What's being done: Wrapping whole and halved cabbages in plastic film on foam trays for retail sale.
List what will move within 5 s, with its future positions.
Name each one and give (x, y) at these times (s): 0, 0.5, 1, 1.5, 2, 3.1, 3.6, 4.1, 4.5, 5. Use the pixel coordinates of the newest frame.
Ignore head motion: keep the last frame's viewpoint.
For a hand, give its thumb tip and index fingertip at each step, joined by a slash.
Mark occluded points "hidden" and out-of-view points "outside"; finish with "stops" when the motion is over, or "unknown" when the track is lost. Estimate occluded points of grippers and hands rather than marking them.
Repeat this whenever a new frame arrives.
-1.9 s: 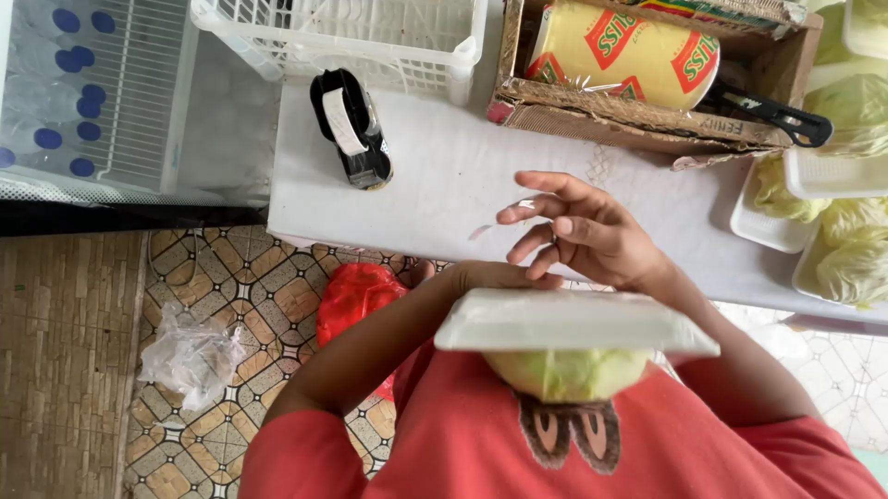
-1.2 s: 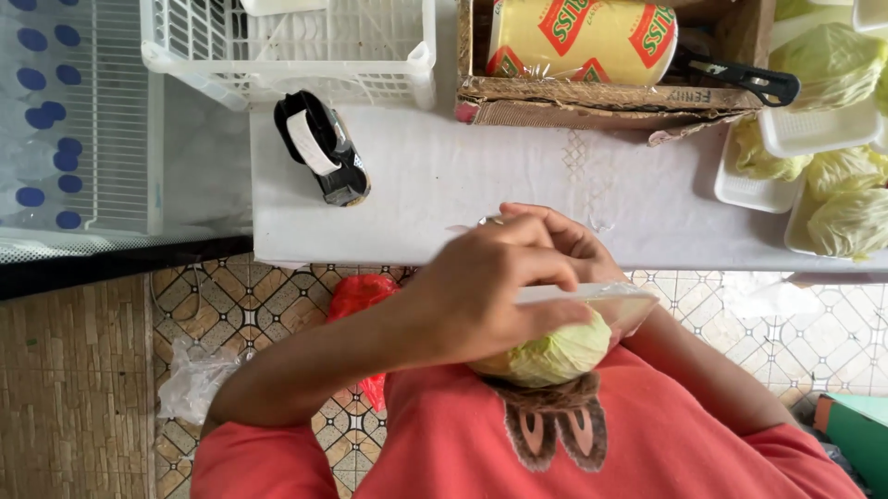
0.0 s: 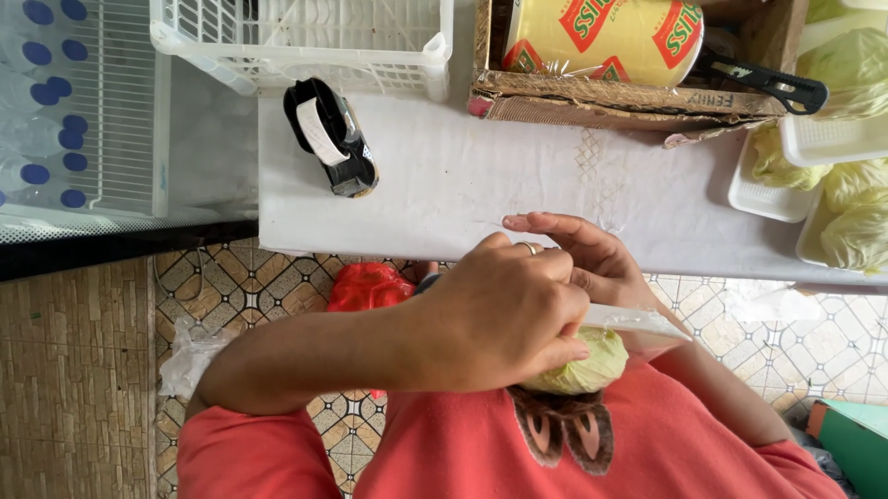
film-wrapped green cabbage on foam tray: (577, 351) (594, 350) (594, 354) (596, 358) (556, 339) (541, 350) (537, 351) (540, 344) (542, 352) (544, 357)
strip of clear tape: (493, 223) (498, 221) hidden hidden hidden (589, 252) (573, 252) (574, 262) (570, 278) (569, 285)
left hand: (584, 353)/(555, 333) (613, 346)/(595, 316) (623, 373)/(587, 338) (630, 306)/(606, 311) (605, 265)/(586, 263) (597, 301)/(584, 302) (577, 296)/(573, 296) (548, 286)/(571, 287) (549, 301)/(564, 315) (548, 302)/(561, 320)
right hand: (559, 273)/(528, 220) (559, 272)/(532, 220) (559, 279)/(531, 224) (617, 269)/(537, 225) (576, 260)/(547, 213) (619, 295)/(572, 230) (593, 311)/(552, 240) (591, 307)/(541, 245) (586, 304)/(543, 263) (576, 312)/(540, 275)

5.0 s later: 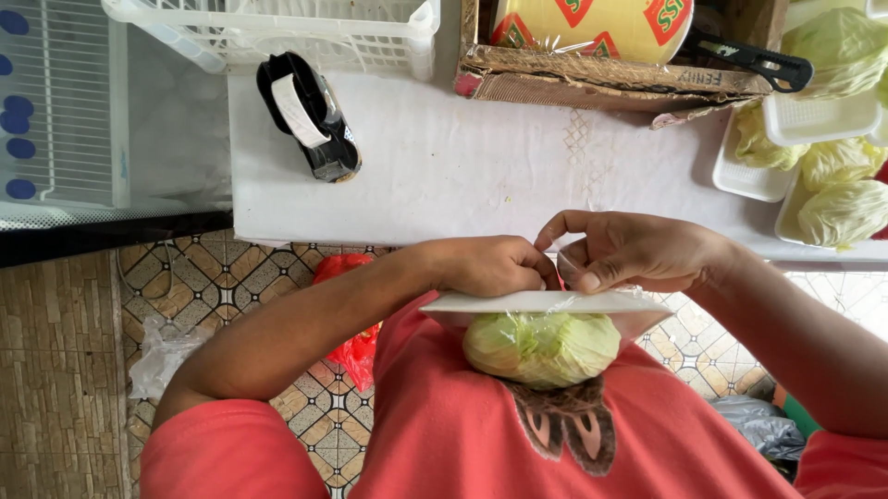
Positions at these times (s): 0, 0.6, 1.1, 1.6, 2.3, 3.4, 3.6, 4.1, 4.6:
film-wrapped green cabbage on foam tray: (544, 337) (550, 343) (547, 336) (538, 279) (524, 176) (515, 177) stops
strip of clear tape: hidden hidden hidden hidden hidden hidden (337, 188) (355, 195) (367, 224)
left hand: (543, 282)/(555, 301) (529, 268)/(534, 274) (531, 276)/(540, 272) (503, 260)/(524, 238) (419, 230)/(423, 233) (344, 172)/(337, 159) (339, 174)/(334, 159) (340, 176)/(335, 161) (339, 199)/(343, 188)
right hand: (576, 290)/(535, 255) (563, 294)/(527, 264) (543, 304)/(525, 287) (634, 207)/(569, 233) (583, 160)/(574, 176) (331, 165)/(336, 177) (341, 194)/(343, 205) (366, 203)/(367, 218) (381, 225)/(381, 234)

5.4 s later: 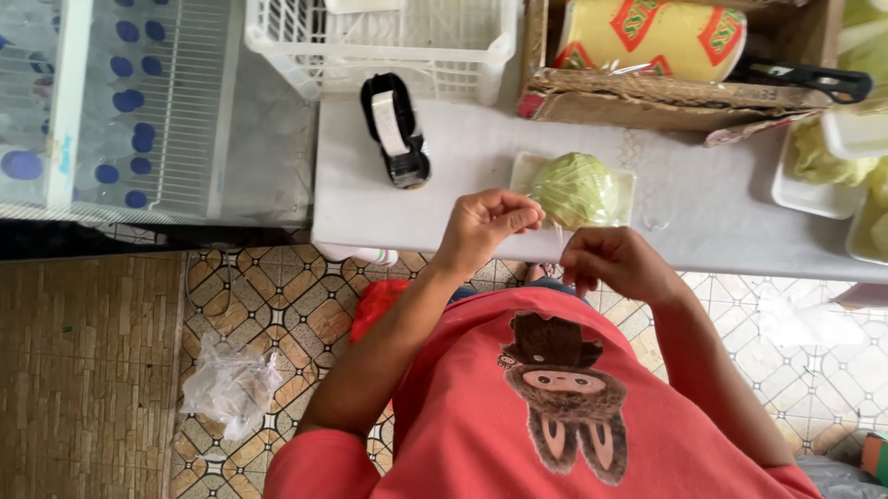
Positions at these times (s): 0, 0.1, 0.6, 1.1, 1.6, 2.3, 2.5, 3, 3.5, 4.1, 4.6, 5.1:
film-wrapped green cabbage on foam tray: (574, 191) (574, 191) (574, 191) (574, 191) (578, 195) (681, 267) (691, 278) (697, 304) (661, 313) (644, 312) (648, 302) (642, 303)
strip of clear tape: (554, 230) (581, 233) (630, 213) (630, 175) (702, 154) hidden hidden hidden hidden (785, 155) (655, 226) (660, 208)
left hand: (538, 213)/(540, 205) (568, 215)/(572, 206) (655, 192)/(663, 180) (627, 167)/(626, 151) (564, 183)/(518, 172) (619, 291)/(620, 194) (624, 324)/(637, 222) (708, 299)/(689, 286) (674, 249)/(653, 249) (629, 255)/(625, 259) (639, 252)/(639, 256) (634, 254)/(623, 258)
right hand: (564, 259)/(566, 273) (592, 246)/(591, 254) (628, 254)/(603, 247) (675, 169)/(645, 151) (699, 168)/(708, 139) (720, 181)/(704, 128) (696, 212)/(665, 151) (677, 222)/(638, 169) (663, 238)/(636, 173) (709, 182)/(713, 141) (671, 238)/(617, 201) (657, 248)/(612, 201)

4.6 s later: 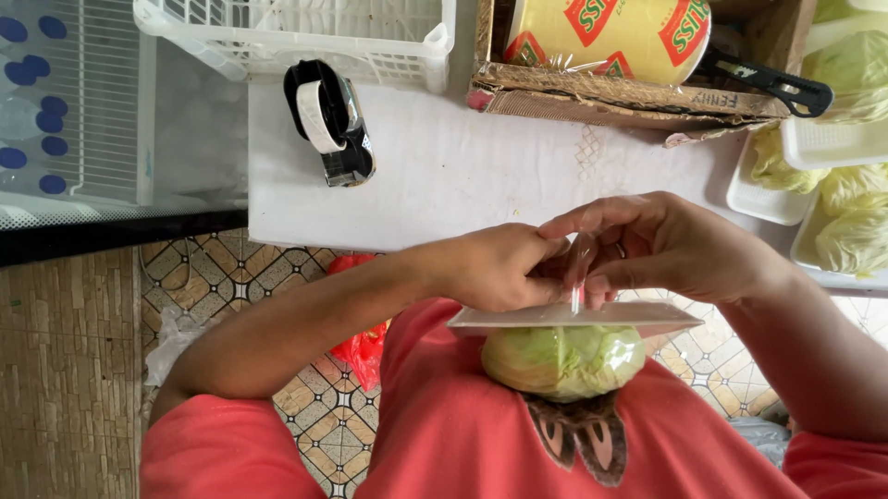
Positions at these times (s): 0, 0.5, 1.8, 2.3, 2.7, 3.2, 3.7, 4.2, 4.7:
film-wrapped green cabbage on foam tray: (566, 349) (561, 349) (561, 355) (562, 345) (555, 324) (555, 309) (539, 282) (490, 225) (439, 206)
strip of clear tape: (579, 270) (586, 250) (535, 258) hidden hidden hidden hidden hidden hidden
left hand: (564, 291)/(566, 291) (560, 292)/(550, 294) (508, 244)/(519, 188) (498, 230)/(537, 195) (545, 255)/(561, 274) (520, 283)/(559, 259) (482, 234)/(512, 217) (385, 179)/(454, 180) (309, 181)/(384, 169)
right hand: (592, 286)/(543, 238) (578, 296)/(541, 234) (551, 314)/(528, 231) (525, 290)/(509, 274) (544, 286)/(537, 290) (548, 252)/(524, 251) (665, 222)/(548, 216) (616, 168)/(540, 182) (541, 182)/(517, 165)

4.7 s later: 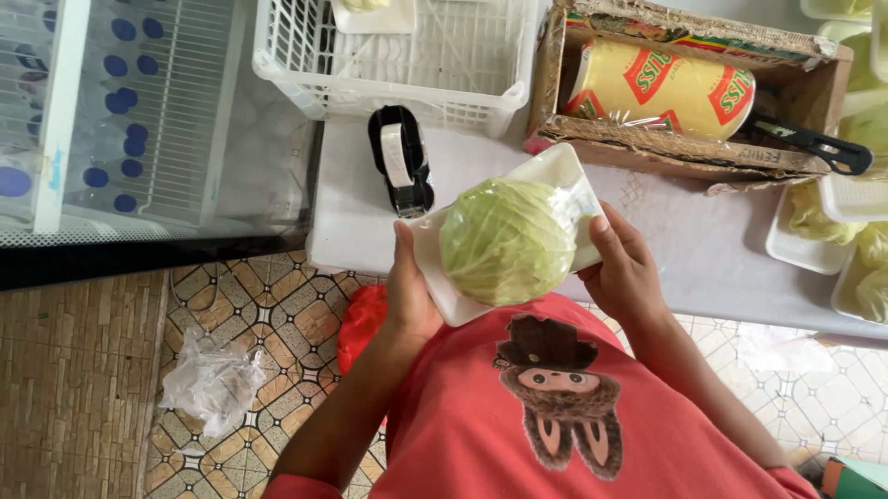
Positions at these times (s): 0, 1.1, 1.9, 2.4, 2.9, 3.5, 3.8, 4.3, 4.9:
film-wrapped green cabbage on foam tray: (508, 238) (454, 122) outside stops
pale cabbage on white foam tray: hidden hidden hidden hidden outside outside outside outside (639, 259)
left hand: (405, 209)/(466, 202) (316, 51)/(365, 58) outside outside (846, 13)/(860, 5) outside outside outside (652, 293)/(627, 246)
right hand: (601, 220)/(575, 205) (546, 228)/(517, 196) (574, 264)/(555, 249) (603, 258)/(589, 243) outside outside outside outside (671, 220)/(666, 202)

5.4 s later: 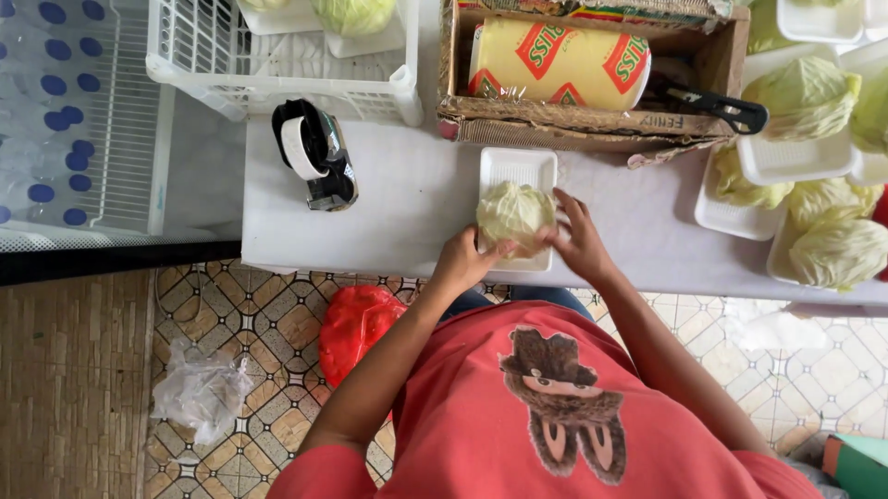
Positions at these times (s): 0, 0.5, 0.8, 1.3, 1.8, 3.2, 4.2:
left hand: (519, 241)/(490, 238) (486, 254)/(481, 234) (486, 256)/(482, 236) (522, 116)/(522, 101) (548, 82)/(536, 82) (532, 32)/(523, 31) (692, 17)/(630, 26)
right hand: (536, 231)/(556, 191) (496, 255)/(526, 190) (491, 257)/(527, 188) (585, 142)/(588, 123) (609, 122)/(605, 107) (653, 58)/(658, 58) outside

